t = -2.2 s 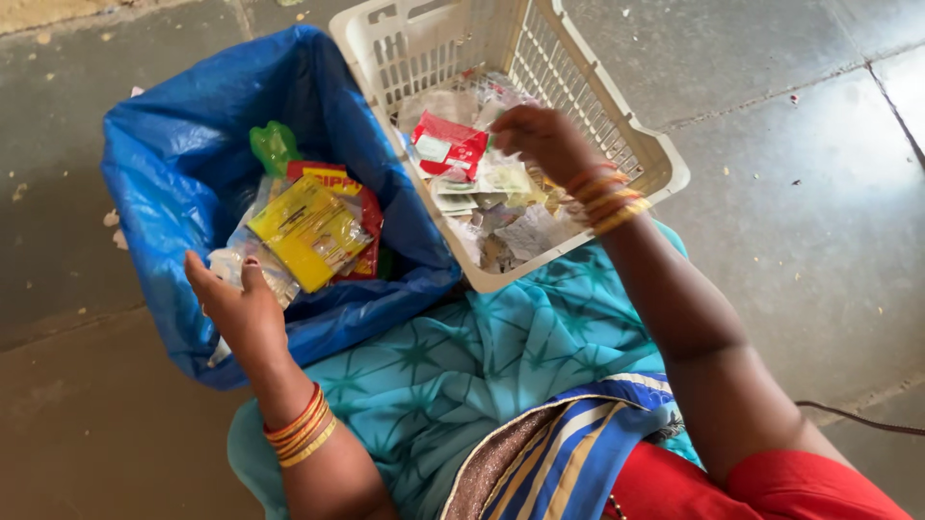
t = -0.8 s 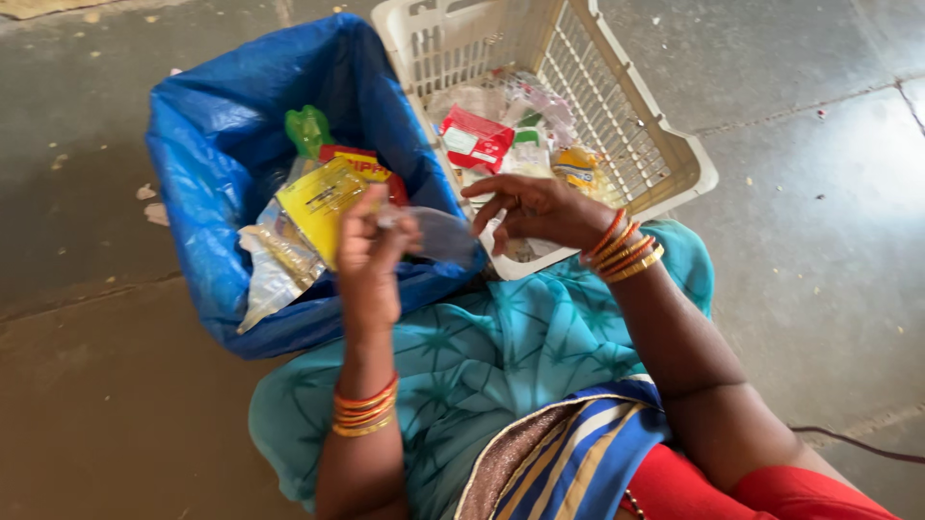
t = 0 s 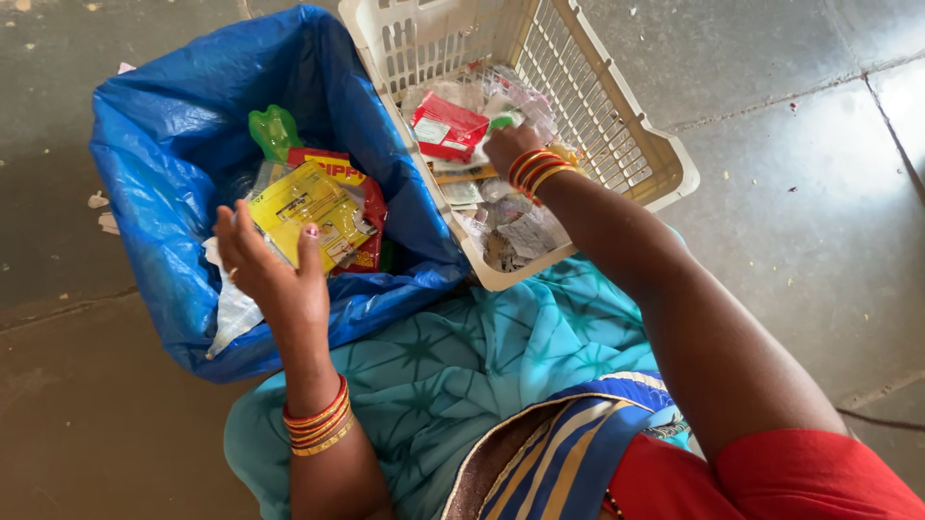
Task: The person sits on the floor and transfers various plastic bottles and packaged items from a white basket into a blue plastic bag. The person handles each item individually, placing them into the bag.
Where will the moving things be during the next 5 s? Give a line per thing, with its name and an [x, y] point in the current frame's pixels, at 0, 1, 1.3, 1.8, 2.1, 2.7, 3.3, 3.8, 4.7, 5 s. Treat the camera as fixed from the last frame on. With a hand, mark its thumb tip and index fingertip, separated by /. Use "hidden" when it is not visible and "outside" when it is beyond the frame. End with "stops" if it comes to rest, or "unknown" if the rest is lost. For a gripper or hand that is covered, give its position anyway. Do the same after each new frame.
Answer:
green and white Arokya milk pouch: [500, 130] [504, 201] [491, 239] [527, 263] [522, 304] [478, 254] [497, 281] [462, 262] [311, 233] [286, 270]
red foil-lined packet: [448, 127] [448, 127] [448, 127] [448, 127] [448, 127] [448, 127] [448, 127] [448, 127] [447, 127] [439, 158]
left hand: [314, 229]/[240, 200] [448, 258]/[424, 204] [442, 253]/[440, 238] [425, 261]/[443, 257] [465, 277]/[462, 249] [454, 254]/[444, 242] [454, 261]/[437, 215] [407, 265]/[379, 217] [296, 249]/[257, 222] [349, 251]/[345, 228]
right hand: [501, 162]/[503, 154] [560, 195]/[536, 177] [535, 212]/[522, 186] [540, 209]/[536, 216] [526, 238]/[523, 239] [493, 244]/[478, 211] [518, 240]/[491, 239] [465, 254]/[467, 243] [436, 177]/[434, 151] [464, 170]/[464, 169]

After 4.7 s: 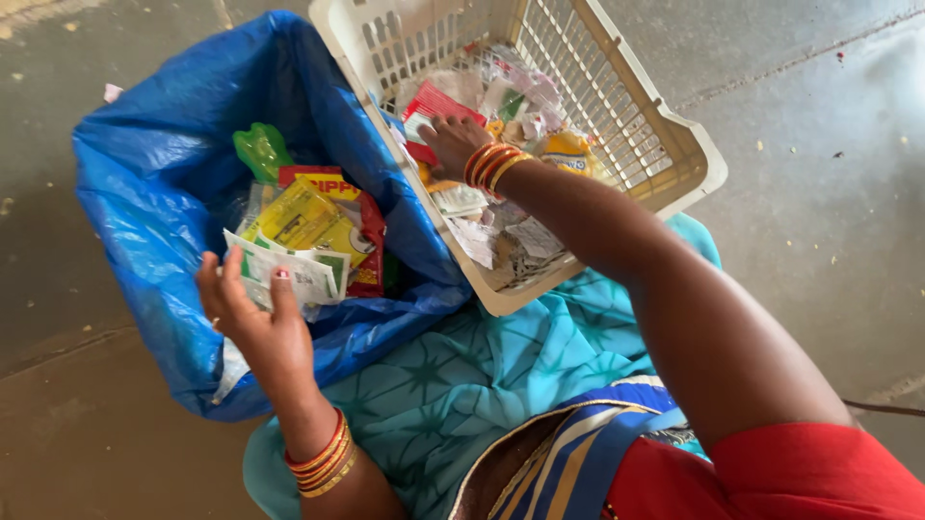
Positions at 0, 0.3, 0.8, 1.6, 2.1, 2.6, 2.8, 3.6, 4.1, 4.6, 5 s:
green and white Arokya milk pouch: [286, 272] [265, 317] stops
red foil-lined packet: [438, 116] [432, 152] [478, 272] [429, 268] [463, 297] [465, 305] [446, 285] [445, 293] [231, 297] [265, 274] [311, 256]
orange Meetoo packet: [477, 199] [477, 199] [477, 199] [477, 199] [477, 199] [477, 199] [477, 199] [477, 199] [477, 199] [465, 183] [464, 129]
left hand: [283, 273]/[238, 250] [338, 273]/[332, 248] [422, 298]/[393, 228] [396, 270]/[396, 248] [400, 274]/[389, 253] [444, 286]/[448, 269] [422, 277]/[419, 262] [438, 289]/[420, 247] [213, 312]/[192, 282] [260, 283]/[206, 259] [293, 277]/[274, 247]
right hand: [434, 167]/[429, 138] [463, 158]/[463, 156] [529, 200]/[516, 171] [475, 229]/[465, 224] [498, 234]/[496, 248] [492, 243]/[475, 246] [520, 175]/[509, 152] [467, 273]/[467, 277] [505, 121]/[504, 122] [482, 195]/[470, 163] [489, 113]/[485, 109]

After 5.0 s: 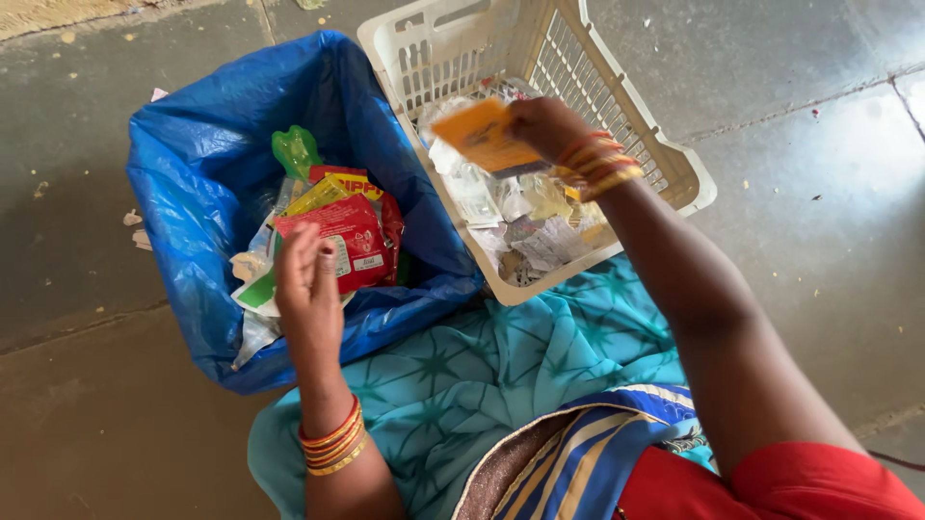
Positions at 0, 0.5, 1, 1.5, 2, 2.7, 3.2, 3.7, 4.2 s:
orange Meetoo packet: [487, 136] [473, 233] [482, 264] [476, 266] [476, 284] [298, 252] [316, 249] stops
green and white milk pouch: hidden hidden hidden hidden hidden [472, 197] [463, 194] [507, 182] [519, 258]
left hand: [329, 250]/[313, 224] [447, 258]/[447, 227] [416, 248]/[439, 231] [450, 263]/[434, 215] [439, 255]/[442, 246] [228, 271]/[191, 260] [260, 257]/[236, 238] [399, 251]/[400, 231] [495, 290]/[469, 230]
right hand: [508, 128]/[504, 125] [504, 204]/[488, 199] [506, 229]/[488, 233] [492, 213]/[483, 193] [473, 253]/[472, 244] [535, 165]/[539, 161] [493, 230]/[476, 223] [534, 158]/[533, 131] [548, 236]/[536, 209]

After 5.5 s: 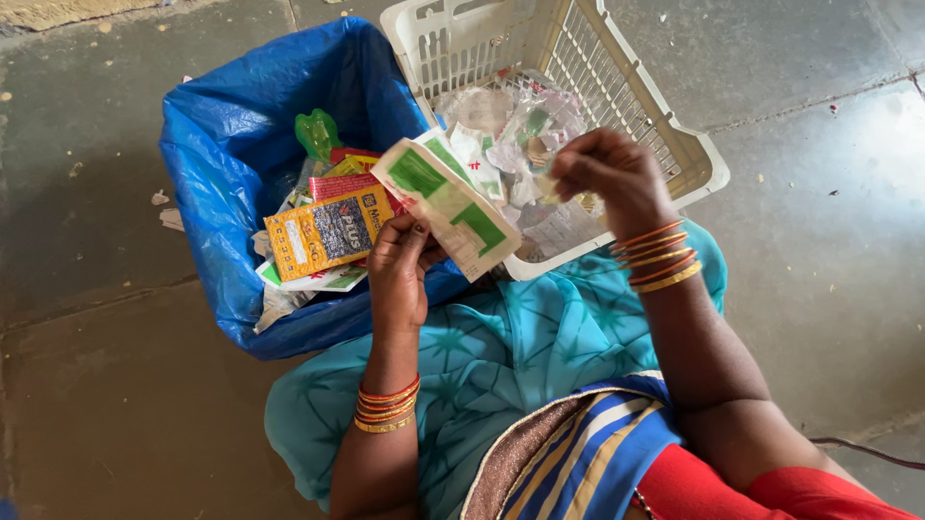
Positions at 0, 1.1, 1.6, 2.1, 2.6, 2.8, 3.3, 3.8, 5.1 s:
green and white milk pouch: [447, 207] [491, 256] [489, 254] [443, 261] [308, 174] [300, 173] stops
green and white milk pouch: [476, 159] [476, 159] [476, 159] [476, 159] [476, 159] [465, 152] [463, 116] [537, 193] [561, 316]
left hand: [419, 226]/[423, 218] [450, 235]/[456, 224] [465, 246]/[451, 210] [406, 246]/[404, 236] [304, 234]/[265, 211] [313, 234]/[284, 210] [349, 231]/[347, 213] [480, 281]/[453, 202] [429, 281]/[456, 256]
right hand: [570, 159]/[567, 160] [511, 227]/[501, 226] [505, 209]/[494, 199] [482, 223]/[478, 217] [517, 196]/[503, 188] [475, 200]/[474, 181] [490, 124]/[481, 113] [562, 190]/[552, 172] [559, 209]/[556, 221]

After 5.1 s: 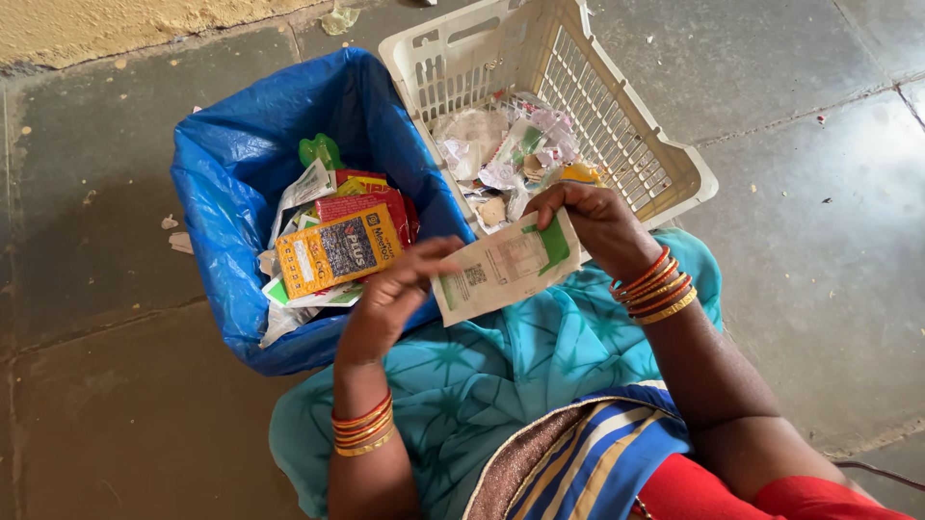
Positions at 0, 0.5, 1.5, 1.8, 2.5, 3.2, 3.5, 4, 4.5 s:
green and white milk pouch: [506, 266] [482, 261] [471, 258] [470, 258] [486, 275] [484, 264] [481, 253] [462, 245] [316, 214]
left hand: [424, 288]/[448, 264] [456, 269]/[474, 262] [455, 256]/[453, 274] [458, 261]/[448, 272] [442, 267]/[455, 259] [468, 272]/[466, 250] [466, 277]/[464, 260] [445, 272]/[443, 266] [303, 249]/[301, 236]
right hand: [544, 218]/[541, 228] [540, 191]/[535, 164] [484, 253]/[482, 245] [483, 255]/[476, 243] [512, 249]/[502, 252] [475, 277]/[475, 230] [470, 283]/[476, 239] [467, 273]/[469, 273] [499, 171]/[500, 175]

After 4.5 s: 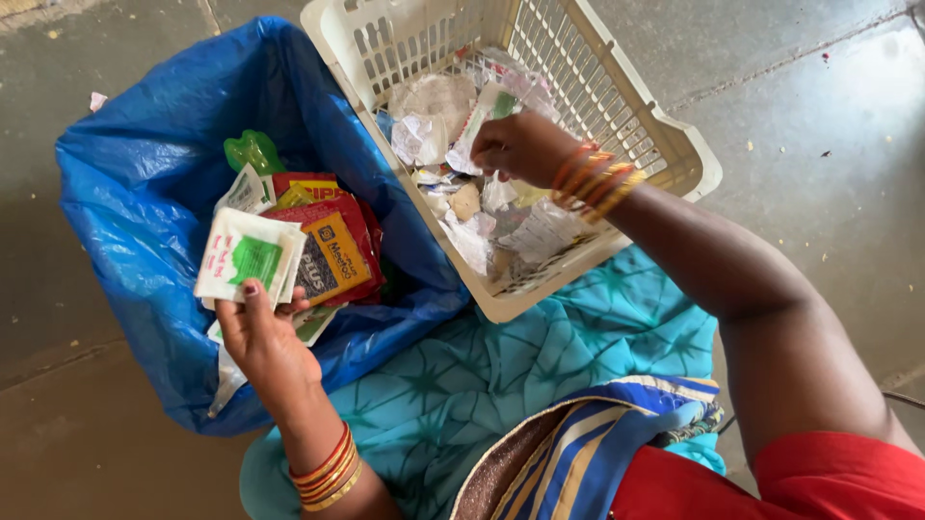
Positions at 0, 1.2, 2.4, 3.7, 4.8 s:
green and white milk pouch: [252, 259] [240, 237] stops
green and white milk pouch: [491, 113] [459, 154] [494, 252] [369, 247] [449, 290]
narrow blue and clear wrapper: hidden [503, 74] [406, 229] [381, 333] hidden
left hand: [248, 284]/[245, 264] [340, 276]/[339, 256] [461, 290]/[466, 278] [351, 284]/[345, 278] [403, 299]/[388, 249]
right hand: [479, 156]/[480, 160] [506, 135]/[499, 128] [568, 229]/[522, 202] [439, 283]/[413, 237] [469, 257]/[469, 269]

